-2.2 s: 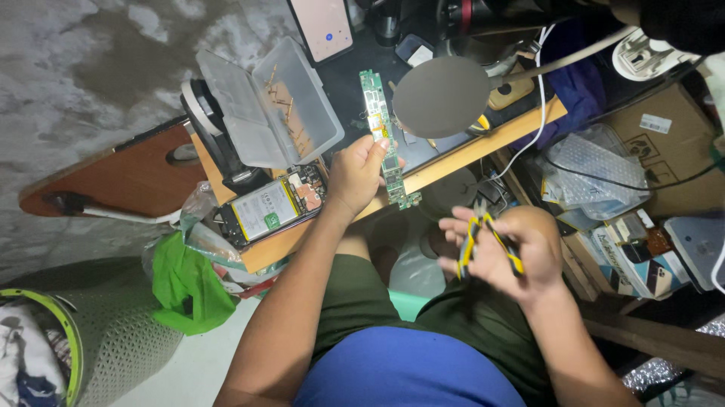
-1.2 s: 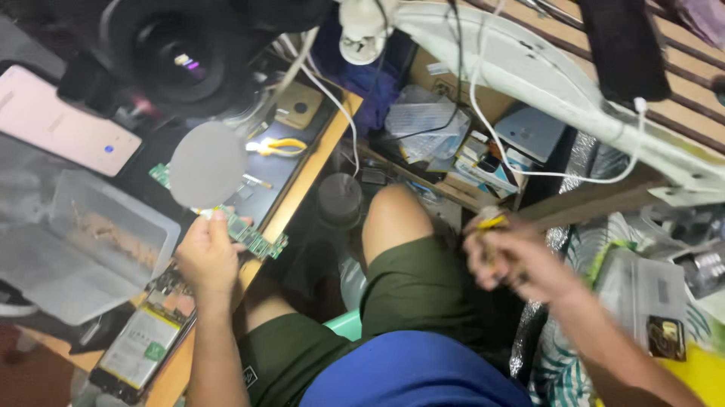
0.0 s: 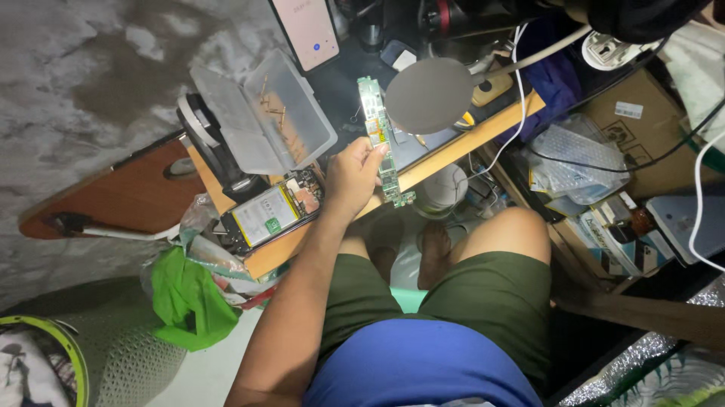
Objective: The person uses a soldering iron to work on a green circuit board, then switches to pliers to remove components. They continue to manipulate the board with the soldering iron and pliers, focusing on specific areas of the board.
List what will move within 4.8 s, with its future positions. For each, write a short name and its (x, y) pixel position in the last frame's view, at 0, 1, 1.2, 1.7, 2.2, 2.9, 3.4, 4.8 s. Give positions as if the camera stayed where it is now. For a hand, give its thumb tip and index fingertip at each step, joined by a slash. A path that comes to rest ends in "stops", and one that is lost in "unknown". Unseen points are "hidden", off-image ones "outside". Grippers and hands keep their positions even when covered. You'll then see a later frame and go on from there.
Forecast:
long green circuit board: (381, 142) (369, 145) (367, 145) (361, 146) (360, 148) (359, 149) (362, 142) (364, 158)
left hand: (384, 147)/(382, 156) (365, 149)/(371, 145) (363, 148)/(369, 144) (359, 147)/(365, 148) (357, 147)/(362, 146) (354, 147)/(360, 147) (358, 148)/(362, 145) (361, 152)/(367, 158)
right hand: (642, 162)/(650, 147) (437, 235)/(440, 230) (418, 230)/(421, 230) (409, 194)/(396, 189) (404, 206)/(393, 193) (406, 207)/(391, 194) (398, 206)/(388, 192) (396, 211)/(392, 203)

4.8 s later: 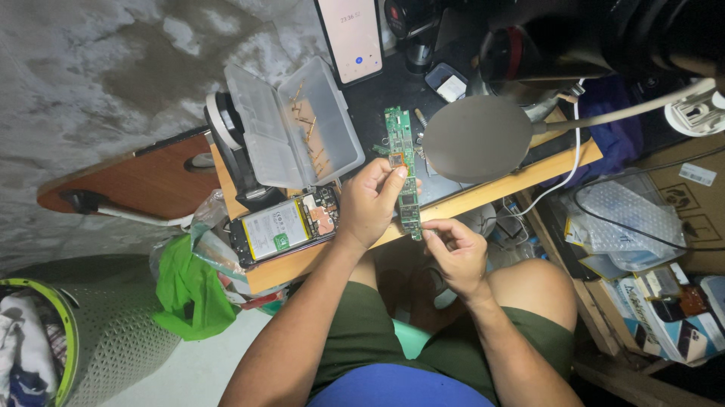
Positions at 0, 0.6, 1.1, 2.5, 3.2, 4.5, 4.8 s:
long green circuit board: (404, 173) (406, 175) (405, 175) (403, 176) (410, 186) (418, 190) (417, 188)
left hand: (404, 170)/(409, 176) (409, 171)/(406, 174) (404, 169)/(405, 170) (404, 170)/(405, 174) (418, 178)/(411, 178) (423, 185)/(418, 179) (422, 184)/(418, 177)
right hand: (427, 235)/(424, 226) (425, 236)/(423, 228) (426, 236)/(425, 227) (424, 235)/(421, 228) (440, 213)/(444, 207) (430, 180)/(438, 176) (429, 179)/(437, 176)

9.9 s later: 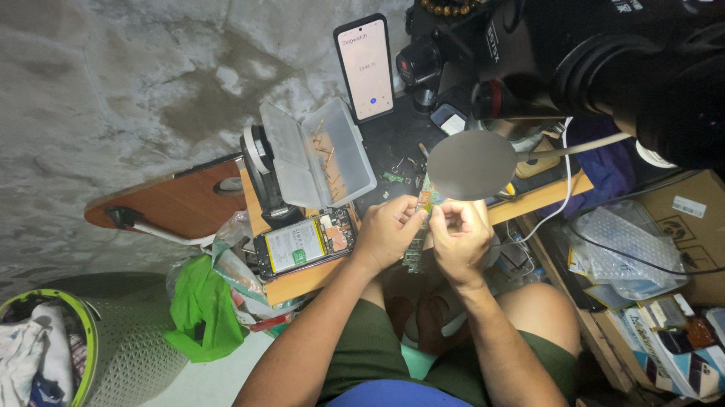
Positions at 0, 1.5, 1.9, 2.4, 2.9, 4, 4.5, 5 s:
left hand: (425, 213)/(422, 205) (423, 214)/(421, 206) (423, 213)/(422, 203) (420, 211)/(419, 203) (422, 211)/(420, 203) (417, 212)/(409, 191) stops
right hand: (434, 208)/(440, 210) (428, 210)/(434, 209) (426, 210)/(436, 204) (426, 205)/(433, 205) stops

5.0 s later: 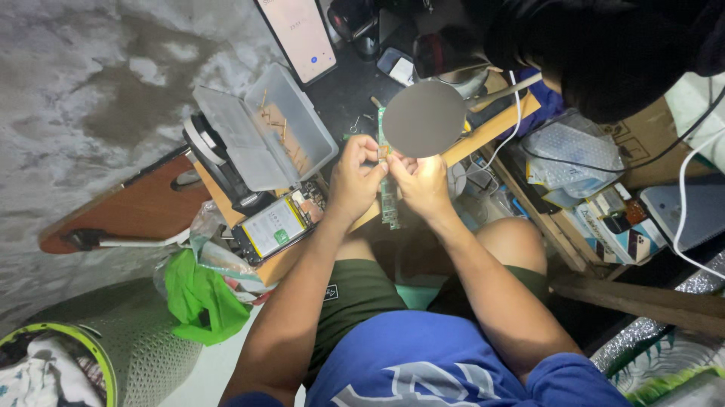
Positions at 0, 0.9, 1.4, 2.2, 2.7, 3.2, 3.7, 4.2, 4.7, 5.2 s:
long green circuit board: (387, 167) (387, 168) (385, 165) (391, 167) (391, 167) (390, 170) (392, 171) (390, 170) (392, 172) (388, 183)
silver pen-shaped precision tool: hidden hidden (431, 169) (445, 177) (429, 186) (447, 172) (451, 167) (441, 183) (433, 188) (441, 189)
left hand: (386, 163)/(375, 145) (386, 165)/(375, 148) (386, 165)/(375, 145) (391, 166)/(383, 145) (390, 165)/(382, 145) (389, 167)/(381, 146) (389, 167)/(384, 149) (390, 166)/(380, 148) (390, 168)/(380, 150) (387, 182)/(382, 153)
right hand: (390, 156)/(395, 152) (410, 139)/(418, 127) (430, 168)/(433, 159) (418, 165)/(420, 156) (410, 167)/(412, 159) (418, 164)/(418, 157) (422, 162)/(421, 157) (413, 167)/(416, 162) (411, 169)/(414, 161) (412, 178)/(415, 170)

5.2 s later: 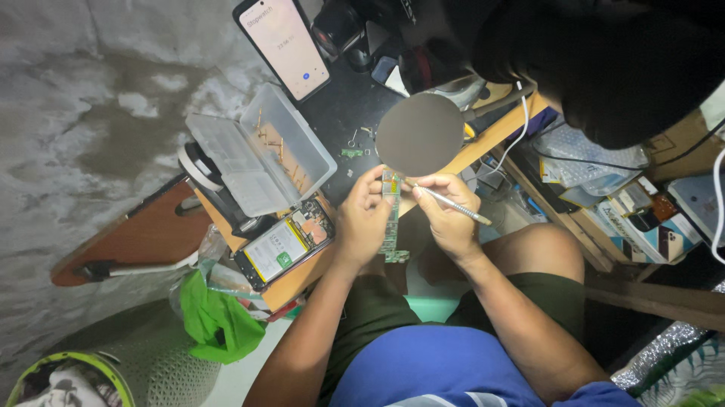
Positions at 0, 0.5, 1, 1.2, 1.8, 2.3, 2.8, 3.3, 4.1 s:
long green circuit board: (391, 198) (379, 217) (377, 223) stops
silver pen-shaped precision tool: (447, 202) (447, 221) (431, 237) (429, 241) (433, 233) (441, 217) (442, 202) (440, 200) (443, 207)
left hand: (390, 197)/(382, 167) (385, 225)/(378, 194) (385, 230)/(371, 205) stops
right hand: (416, 192)/(419, 183) (415, 212)/(419, 204) (405, 224)/(408, 214) (404, 225)/(408, 215) (405, 224)/(407, 215) (411, 215)/(412, 209) (419, 205)/(418, 202) (421, 201)/(416, 200) (416, 210)/(416, 205)

